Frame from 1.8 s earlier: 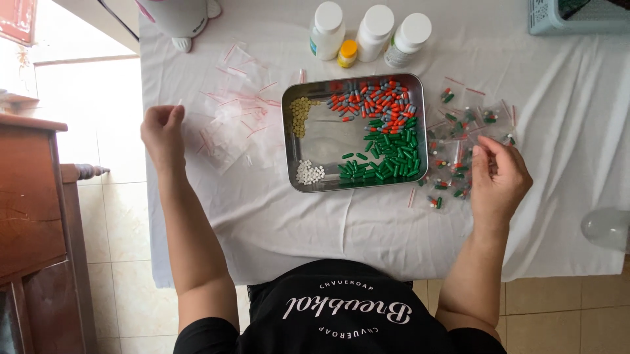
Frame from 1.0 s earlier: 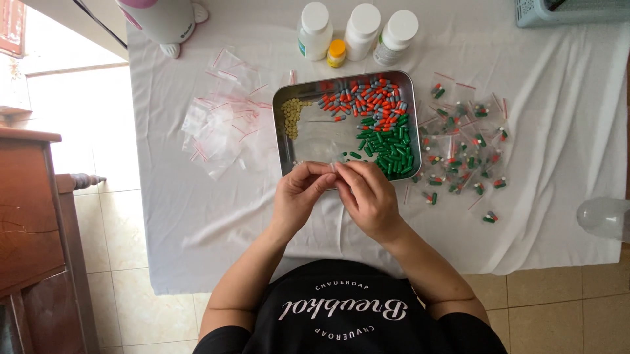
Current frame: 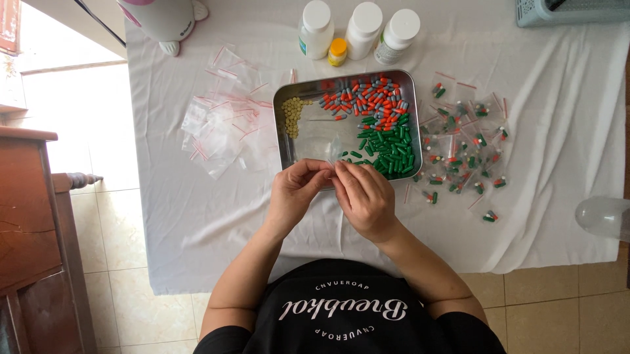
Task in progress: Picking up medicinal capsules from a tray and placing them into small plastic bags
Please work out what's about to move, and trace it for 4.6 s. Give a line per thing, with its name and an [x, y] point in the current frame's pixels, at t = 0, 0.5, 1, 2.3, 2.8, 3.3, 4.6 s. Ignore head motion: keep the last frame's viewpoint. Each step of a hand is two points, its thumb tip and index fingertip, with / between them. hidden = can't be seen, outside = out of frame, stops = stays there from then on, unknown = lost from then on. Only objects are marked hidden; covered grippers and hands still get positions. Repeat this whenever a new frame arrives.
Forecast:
small clear zip bag: [333, 156] [333, 158] [332, 163] [342, 173] [345, 175] hidden [317, 164]
left hand: [333, 173]/[333, 167] [332, 174]/[333, 169] [332, 175]/[330, 170] [345, 174]/[346, 157] [347, 180]/[351, 165] [350, 179]/[353, 171] [330, 169]/[323, 149]
right hand: [334, 174]/[335, 163] [336, 174]/[336, 162] [337, 172]/[334, 164] [344, 172]/[346, 170] [349, 175]/[354, 177] [345, 175]/[355, 178] [347, 160]/[346, 152]

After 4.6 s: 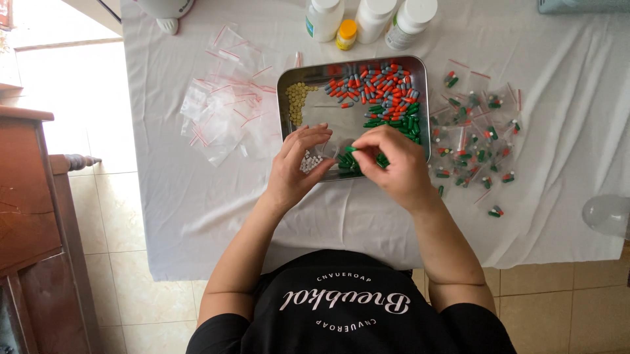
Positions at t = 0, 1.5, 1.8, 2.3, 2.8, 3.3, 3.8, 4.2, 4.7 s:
small clear zip bag: [323, 153] [319, 145] [317, 142] [292, 145] [288, 143] [300, 146] [283, 145] [260, 149] [266, 153]
green capsule: [351, 149] hidden hidden hidden hidden hidden hidden [253, 156] [259, 159]
orange and grey capsule: hidden [331, 141] [315, 142] [289, 143] hidden hidden hidden [252, 153] [258, 155]
left hand: [336, 159]/[329, 138] [331, 149]/[323, 130] [327, 150]/[317, 129] [307, 152]/[292, 129] [304, 147]/[290, 128] [311, 150]/[299, 130] [297, 151]/[284, 130] [276, 155]/[259, 136] [282, 157]/[266, 138]
right hand: [354, 150]/[353, 143] [333, 140]/[329, 138] [331, 130]/[330, 127] [319, 91]/[320, 86] [317, 87]/[319, 92] [305, 142]/[305, 139] [318, 147]/[315, 142] [305, 150]/[305, 147] [298, 147]/[302, 146]

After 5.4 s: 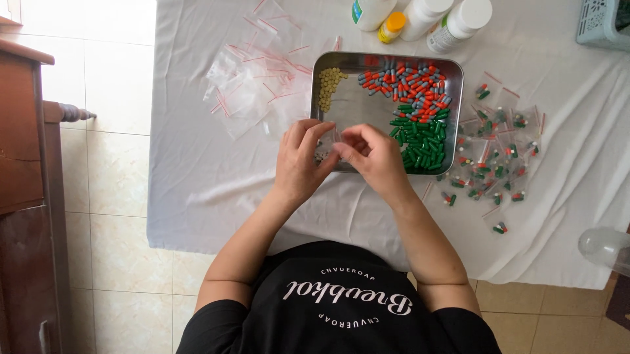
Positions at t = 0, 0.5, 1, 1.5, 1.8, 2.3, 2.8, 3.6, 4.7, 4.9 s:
small clear zip bag: [327, 143] [358, 153] [361, 165] [366, 166] [365, 169] [363, 169] [371, 170] [373, 171] [533, 145] [534, 144]
green capsule: [326, 155] [354, 168] [360, 180] [362, 181] [361, 181] [360, 179] [372, 182] [371, 181] hidden hidden
orange and grey capsule: [327, 149] [355, 160] [359, 173] [362, 175] [361, 176] [361, 174] [372, 177] [371, 177] hidden hidden
small yellow tablet: hidden [355, 165] [360, 177] [362, 179] [360, 179] [359, 179] [370, 181] [370, 179] hidden hidden
left hand: [336, 148]/[332, 123] [341, 147]/[349, 138] [365, 150]/[362, 150] [366, 152]/[363, 152] [370, 158]/[367, 159] [368, 160]/[362, 157] [368, 160]/[366, 159] [374, 161]/[365, 158] [226, 126]/[215, 105] [219, 118]/[208, 97]
right hand: [335, 145]/[342, 136] [369, 138]/[367, 143] [367, 150]/[368, 154] [371, 152]/[373, 158] [372, 156]/[371, 161] [372, 155]/[371, 160] [377, 156]/[376, 161] [379, 161]/[382, 163] [529, 147]/[545, 140] [525, 146]/[538, 139]

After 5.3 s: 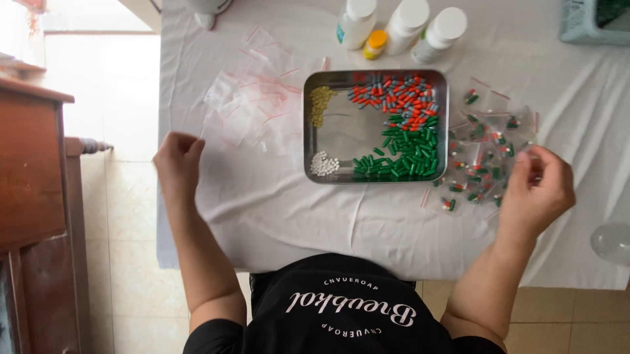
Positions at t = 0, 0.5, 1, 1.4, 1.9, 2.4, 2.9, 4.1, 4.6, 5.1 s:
small clear zip bag: [210, 133] [357, 166] [368, 161] [367, 161] [363, 164] [361, 164] [359, 163] [356, 164] [353, 169] [352, 170]
left hand: [199, 144]/[197, 145] [351, 177]/[348, 170] [361, 172]/[361, 164] [362, 171]/[363, 164] [361, 175]/[362, 169] [358, 175]/[359, 169] [360, 175]/[358, 168] [355, 173]/[353, 168] [348, 175]/[348, 173] [349, 174]/[347, 170]
right hand: [526, 157]/[533, 149] [357, 183]/[358, 170] [368, 174]/[374, 163] [366, 172]/[372, 161] [367, 175]/[367, 164] [364, 173]/[365, 165] [362, 173]/[363, 165] [362, 172]/[359, 163] [362, 168]/[359, 167] [360, 167]/[358, 170]

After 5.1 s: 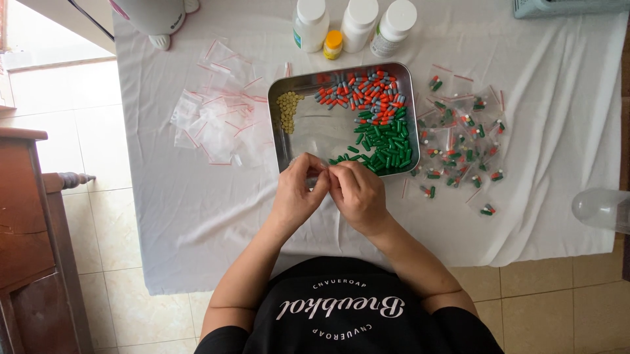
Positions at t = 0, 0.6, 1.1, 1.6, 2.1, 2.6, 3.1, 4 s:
small clear zip bag: [326, 171] [325, 174] [333, 170] [335, 174] [328, 169] [321, 164] [314, 158] [316, 156]
left hand: [324, 175]/[322, 171] [320, 174]/[317, 178] [337, 181]/[338, 158] [336, 184]/[340, 172] [338, 183]/[341, 172] [343, 184]/[345, 177] [319, 160]/[318, 142] [325, 162]/[321, 140]
right hand: [332, 168]/[331, 170] [335, 166]/[332, 171] [335, 167]/[336, 166] [327, 183]/[331, 181] [333, 182]/[336, 186] [338, 180]/[344, 186] [370, 145]/[370, 138] [331, 158]/[326, 153]

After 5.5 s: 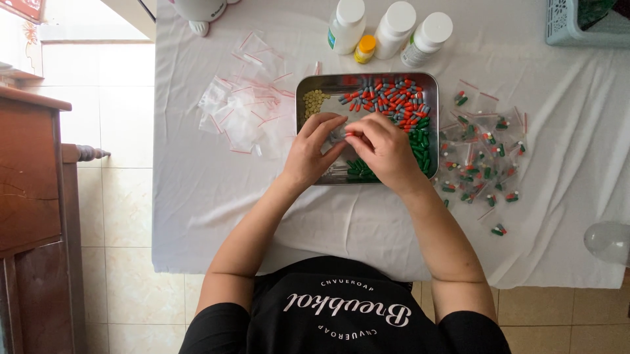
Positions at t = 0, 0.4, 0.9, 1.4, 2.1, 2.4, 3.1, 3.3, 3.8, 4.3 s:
small clear zip bag: [337, 134] [315, 115] [309, 114] [321, 125] [295, 131] [308, 135] [347, 138] [362, 135] [378, 163] [369, 175]
green capsule: hidden hidden [307, 121] [302, 127] [293, 135] [305, 138] [339, 158] [349, 164] [373, 178] [369, 183]
orange and grey capsule: [348, 135] [331, 127] [310, 118] [303, 123] [292, 130] [305, 133] [341, 154] [351, 160] [376, 174] [364, 182]
small yellow tablet: hidden hidden hidden [327, 120] hidden hidden hidden hidden [374, 176] [364, 180]
left hand: [346, 141]/[346, 118] [319, 125]/[312, 100] [319, 122]/[309, 99] [328, 130]/[323, 107] [304, 138]/[292, 115] [315, 144]/[306, 120] [355, 146]/[355, 122] [369, 144]/[368, 119] [368, 159]/[373, 144] [367, 163]/[369, 156]
right hand: [347, 134]/[343, 126] [339, 107]/[337, 103] [330, 98]/[332, 95] [329, 120]/[330, 117] [319, 153]/[317, 150] [321, 155]/[320, 152] [359, 136]/[359, 130] [381, 131]/[385, 123] [393, 148]/[391, 146] [377, 156]/[376, 154]

